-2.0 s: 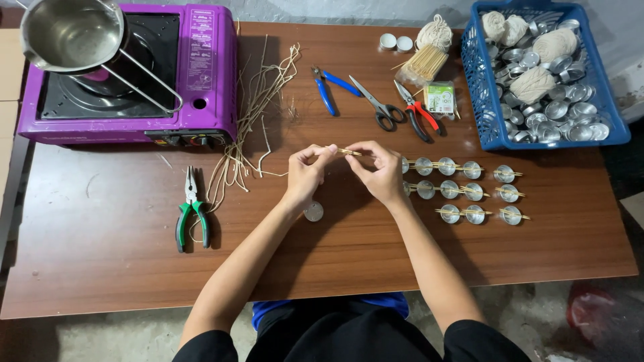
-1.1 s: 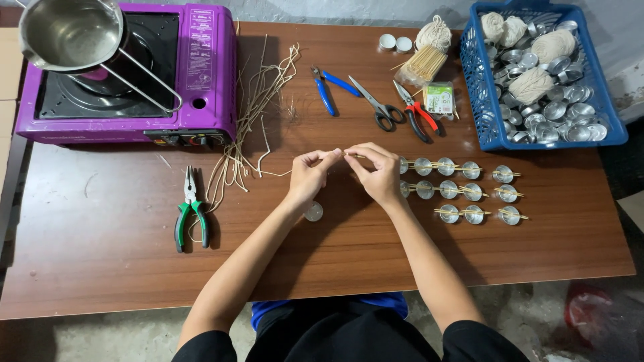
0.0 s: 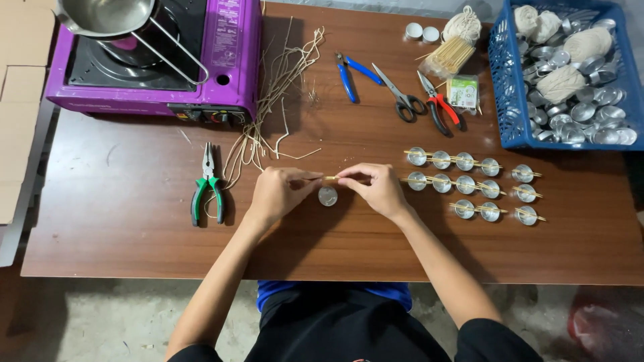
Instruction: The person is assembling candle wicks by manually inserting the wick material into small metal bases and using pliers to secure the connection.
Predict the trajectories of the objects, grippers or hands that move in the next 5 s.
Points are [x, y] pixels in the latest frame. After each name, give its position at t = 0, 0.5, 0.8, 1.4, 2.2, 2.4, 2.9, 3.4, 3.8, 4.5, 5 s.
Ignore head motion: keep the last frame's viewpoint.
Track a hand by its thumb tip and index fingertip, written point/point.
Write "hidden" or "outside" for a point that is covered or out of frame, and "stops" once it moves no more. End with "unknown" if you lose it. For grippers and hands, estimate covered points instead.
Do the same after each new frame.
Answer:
small metal tealight cup: [327, 196] [327, 196] [327, 196] [327, 196] [362, 201] [411, 204] [458, 206] [453, 205] [454, 206] [460, 204] [419, 219]
toothpick pair with wick: [330, 178] [327, 194] [326, 196] [326, 196] [364, 198] [418, 201] [474, 202] [465, 202] [462, 204] [464, 202] [419, 219]
left hand: [318, 186]/[320, 177] [318, 200]/[319, 192] [316, 201]/[318, 193] [313, 206]/[316, 191] [309, 209]/[309, 190] [317, 205]/[316, 191] [324, 203]/[322, 194] [322, 205]/[318, 197] stops
right hand: [339, 181]/[337, 175] [341, 194]/[338, 194] [341, 196]/[339, 195] [340, 203]/[341, 189] [360, 212]/[364, 192] [407, 217]/[411, 196] [446, 218]/[455, 199] [438, 220]/[446, 200] [438, 221]/[444, 202] [440, 221]/[448, 201] [473, 209]/[483, 201]

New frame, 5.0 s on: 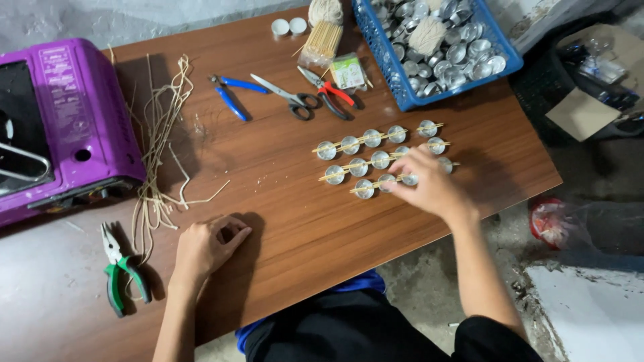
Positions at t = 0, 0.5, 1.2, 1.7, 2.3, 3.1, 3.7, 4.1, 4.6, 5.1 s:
small metal tealight cup: hidden [410, 53] [389, 41] [259, 230] [247, 236] stops
black-handled scissors: [291, 99] [291, 99] [291, 99] [291, 99] [291, 99] [284, 112] [246, 196] [241, 197] stops
long waxed wick string: [212, 196] [212, 196] [212, 196] [212, 196] [205, 180] [210, 173] [218, 178] [222, 179] stops
left hand: [246, 233]/[241, 230] [249, 225]/[247, 225] [231, 223]/[231, 227] [199, 210]/[192, 202] [203, 186]/[192, 186] [205, 179]/[191, 174] [217, 182]/[192, 182] [222, 184]/[200, 183] [226, 184]/[205, 181] [227, 182]/[206, 179]
right hand: [386, 185]/[390, 174] [406, 60]/[407, 49] [385, 52]/[381, 26] [267, 242]/[253, 214] [306, 143]/[305, 132] [294, 142]/[289, 113] [248, 211]/[253, 207] [243, 215]/[249, 212] [245, 215]/[252, 219] [249, 216]/[251, 215]

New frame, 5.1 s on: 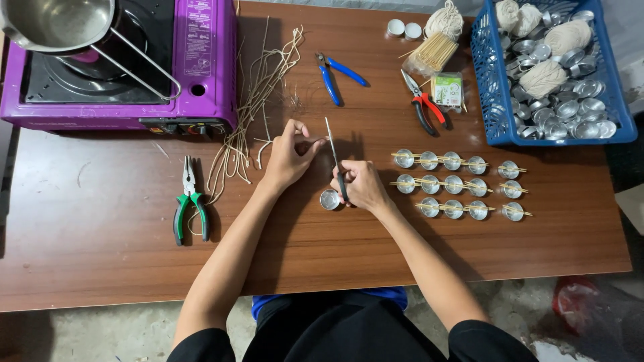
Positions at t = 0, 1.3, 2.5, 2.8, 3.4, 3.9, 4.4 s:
black-handled scissors: [337, 166] [385, 101] [381, 95] stops
blue-handled wire cutters: [335, 74] [335, 74] [335, 74] [335, 74] [327, 70] [328, 74] [335, 118]
long waxed wick string: [322, 141] [302, 132] [298, 145] stops
left hand: [323, 144]/[306, 135] [300, 125]/[294, 122] [294, 97]/[292, 91] [298, 105]/[301, 98] [293, 100]/[282, 90] stops
right hand: [331, 183]/[333, 183] [386, 119]/[390, 117] [332, 94]/[331, 82] [327, 97]/[327, 89] [341, 95]/[350, 68] [330, 96]/[353, 78] [343, 134]/[362, 116]

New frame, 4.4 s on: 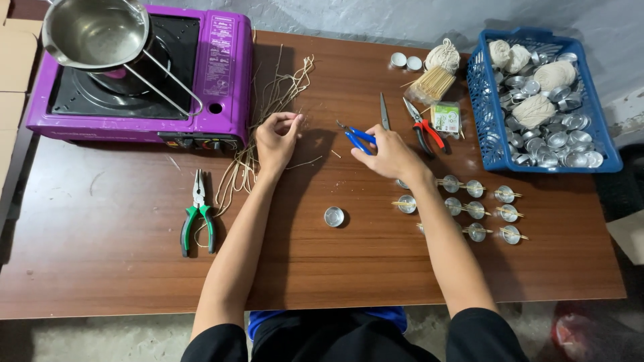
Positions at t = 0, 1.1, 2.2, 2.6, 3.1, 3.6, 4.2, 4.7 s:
blue-handled wire cutters: [356, 137] [348, 136] [362, 142] [366, 149] [363, 153] [368, 156] [360, 111] [350, 105]
left hand: [302, 117]/[296, 116] [301, 116]/[295, 116] [299, 120]/[286, 114] [331, 139]/[321, 120] [323, 152]/[317, 140] [321, 154]/[314, 149] [307, 141]/[306, 135] [305, 155]/[304, 156]
right hand: [350, 154]/[367, 139] [346, 143]/[354, 142] [357, 150]/[367, 145] [367, 161]/[375, 147] [364, 165]/[371, 149] [366, 166]/[370, 155] [354, 123]/[375, 112] [336, 119]/[369, 103]

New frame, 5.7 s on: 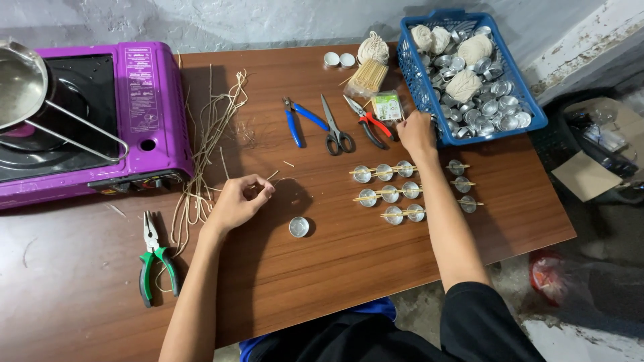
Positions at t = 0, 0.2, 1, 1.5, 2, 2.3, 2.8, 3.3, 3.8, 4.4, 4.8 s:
pair of wooden toothpicks: hidden hidden [403, 117] [404, 119] [395, 137] [306, 192] [299, 191] [299, 194] [289, 175] [297, 168] [296, 171]
short thin wire piece: [279, 181] [279, 181] [282, 180] [282, 180] [284, 181] [282, 182] [280, 183] [280, 184] [290, 187] [291, 179] [292, 182]
left hand: [269, 192]/[272, 190] [270, 191]/[272, 189] [273, 193]/[275, 192] [273, 192]/[275, 191] [276, 185]/[277, 183] [274, 186]/[276, 183] [276, 189]/[276, 185] [274, 186]/[274, 182] [285, 193]/[289, 187] [283, 187]/[285, 182] [281, 190]/[289, 185]
right hand: [404, 123]/[409, 126] [406, 127]/[409, 131] [402, 124]/[402, 122] [407, 128]/[407, 130] [400, 148]/[403, 150] [324, 195]/[326, 198] [309, 192]/[309, 193] [307, 197]/[313, 197] [297, 182]/[293, 173] [303, 176]/[298, 163] [301, 179]/[296, 168]

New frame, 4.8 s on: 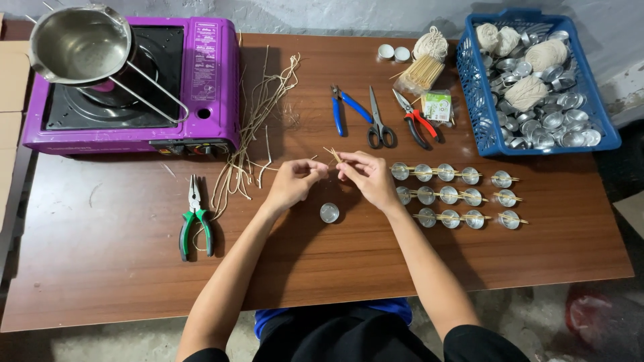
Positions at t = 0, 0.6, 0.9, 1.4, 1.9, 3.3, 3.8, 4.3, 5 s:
left hand: [319, 174]/[327, 171] [328, 168]/[328, 161] [331, 168]/[334, 163] [329, 170]/[332, 166] [331, 164]/[332, 162] stops

